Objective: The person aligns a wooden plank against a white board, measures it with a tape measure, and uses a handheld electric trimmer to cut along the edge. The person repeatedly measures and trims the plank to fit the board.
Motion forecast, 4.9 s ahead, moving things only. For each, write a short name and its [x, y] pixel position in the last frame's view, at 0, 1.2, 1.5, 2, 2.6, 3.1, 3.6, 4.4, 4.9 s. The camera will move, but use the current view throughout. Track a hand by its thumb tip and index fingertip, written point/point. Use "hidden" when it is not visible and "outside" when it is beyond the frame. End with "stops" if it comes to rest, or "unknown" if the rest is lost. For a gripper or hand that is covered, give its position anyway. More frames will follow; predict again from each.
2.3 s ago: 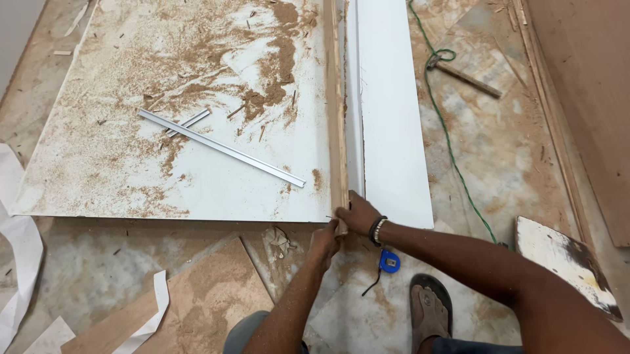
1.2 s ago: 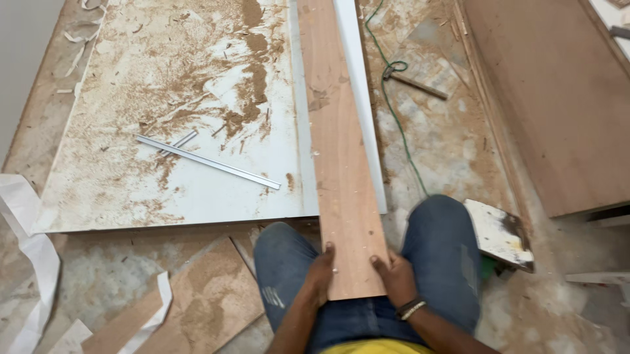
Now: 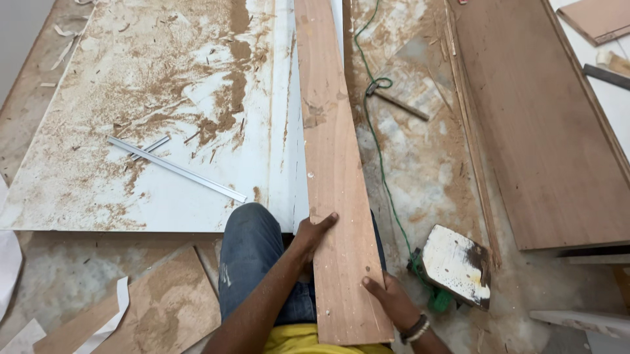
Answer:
long wooden plank: [333, 152] [316, 143] [317, 138] [316, 136] [307, 115] [302, 87] [299, 97] [301, 191] [311, 189]
left hand: [337, 215]/[326, 217] [324, 205]/[308, 210] [320, 197]/[312, 199] [321, 202]/[308, 202] [308, 168]/[293, 166] [240, 174]/[275, 177] [271, 194]/[279, 197] [295, 224]/[290, 226] [308, 238]/[289, 230]
right hand: [366, 278]/[362, 275] [350, 258]/[344, 253] [349, 249]/[346, 247] [349, 254]/[343, 255] [332, 228]/[325, 228] [322, 176]/[317, 175] [321, 176]/[319, 181] [386, 210]/[387, 202] [368, 202]/[367, 199]

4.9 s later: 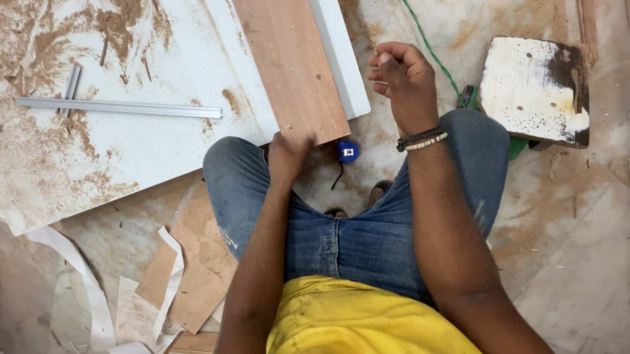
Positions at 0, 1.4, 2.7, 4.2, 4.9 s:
long wooden plank: [290, 64] outside outside outside outside
left hand: [314, 136]/[286, 133] [297, 86]/[274, 84] stops
right hand: [384, 60]/[380, 54] [339, 117]/[344, 133] [338, 121]/[335, 126] [345, 115]/[339, 123] [344, 114]/[339, 120]

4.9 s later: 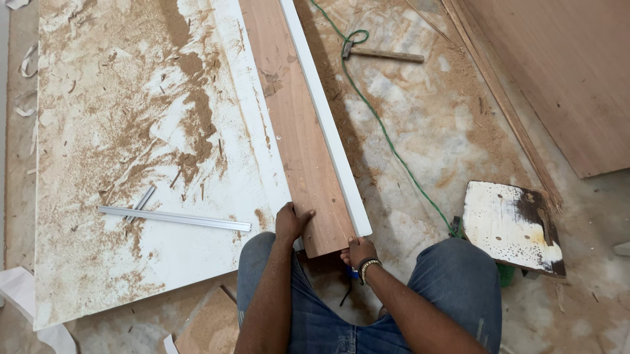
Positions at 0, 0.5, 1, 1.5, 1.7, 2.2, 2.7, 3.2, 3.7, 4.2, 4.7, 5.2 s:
long wooden plank: [296, 123] [307, 174] [309, 193] [311, 191] [311, 186] [309, 181] [295, 118] [291, 112] [292, 113] [291, 111] [292, 115] [312, 183]
left hand: [314, 212]/[298, 209] [313, 217]/[296, 213] [311, 214]/[294, 210] [314, 215]/[295, 212] [315, 214]/[295, 211] [312, 212]/[294, 208] [325, 150]/[277, 142] [329, 143]/[283, 133] [329, 144]/[285, 133] [329, 143]/[285, 132] [329, 146]/[287, 134] [313, 177]/[288, 175]
right hand: [351, 237]/[347, 241] [351, 243]/[347, 258] [348, 241]/[343, 246] [352, 238]/[346, 247] [353, 237]/[348, 245] [352, 236]/[347, 245] [354, 239]/[349, 250] [353, 239]/[348, 249] [353, 242]/[349, 252] [353, 240]/[348, 250] [354, 243]/[349, 252] [353, 237]/[348, 246]

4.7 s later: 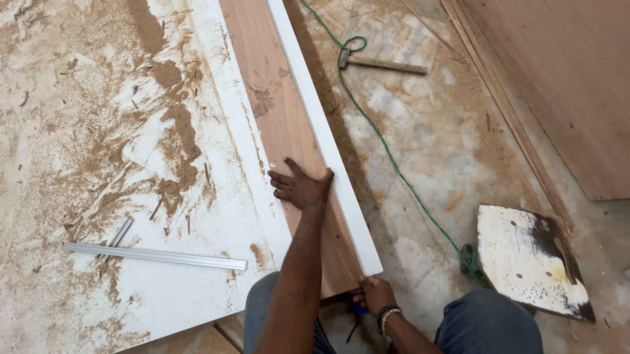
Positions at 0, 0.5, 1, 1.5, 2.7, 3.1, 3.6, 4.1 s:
long wooden plank: [288, 138] [314, 213] [309, 202] [305, 192] [294, 157] [300, 158] [306, 170] [318, 210]
green corded saw with flat base plate: [529, 261] [529, 261] [529, 261] [529, 261] [529, 261] [529, 261] [529, 264] [552, 236]
left hand: [331, 172]/[283, 159] [316, 209]/[286, 204] [315, 210]/[288, 212] [317, 208]/[288, 211] [303, 192]/[280, 201] [305, 187]/[280, 198] [307, 188]/[282, 197] [305, 191]/[278, 201]
right hand: [362, 276]/[356, 284] [361, 271]/[356, 280] [362, 272]/[355, 281] [362, 270]/[357, 281] [360, 273]/[354, 281] [422, 297]/[401, 281] [530, 309]/[508, 302] [622, 269]/[600, 267]

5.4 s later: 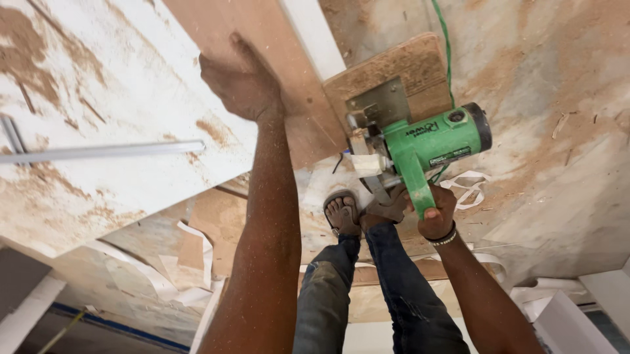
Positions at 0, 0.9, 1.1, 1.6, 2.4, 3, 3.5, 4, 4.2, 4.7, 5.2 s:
long wooden plank: [266, 59] [229, 16] [226, 15] [235, 20] [222, 1] outside outside outside outside outside outside
green corded saw with flat base plate: [413, 133] [449, 14] outside outside outside outside outside outside outside hidden hidden
left hand: [235, 35]/[198, 53] [234, 33]/[199, 56] [237, 33]/[197, 57] [233, 32]/[199, 53] [231, 30]/[195, 52] [239, 48]/[209, 63] outside outside outside outside outside
right hand: [433, 212]/[409, 197] [403, 119]/[379, 111] [403, 115]/[377, 111] [377, 33]/[356, 55] outside outside outside outside outside outside unknown

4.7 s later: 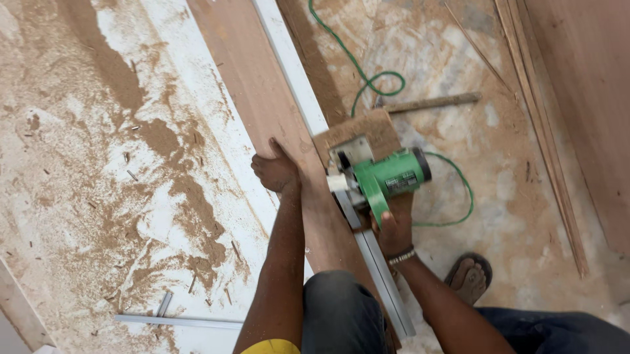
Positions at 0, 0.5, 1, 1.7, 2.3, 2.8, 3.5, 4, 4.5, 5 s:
long wooden plank: [278, 133] [273, 134] [246, 76] [235, 51] [221, 12] [240, 56] [224, 18] outside outside outside
green corded saw with flat base plate: [374, 175] [354, 123] [341, 98] [332, 72] [330, 63] outside outside outside outside outside
left hand: [273, 138]/[263, 158] [275, 138]/[257, 153] [273, 139]/[252, 151] [274, 140]/[252, 150] [215, 17]/[210, 47] [216, 23]/[211, 51] [214, 17]/[202, 41] [206, 13]/[196, 31] outside outside
right hand: [387, 211]/[373, 215] [359, 154]/[352, 168] [350, 128]/[338, 137] [339, 99]/[346, 88] [338, 95]/[333, 119] [305, 22]/[309, 52] outside outside outside outside

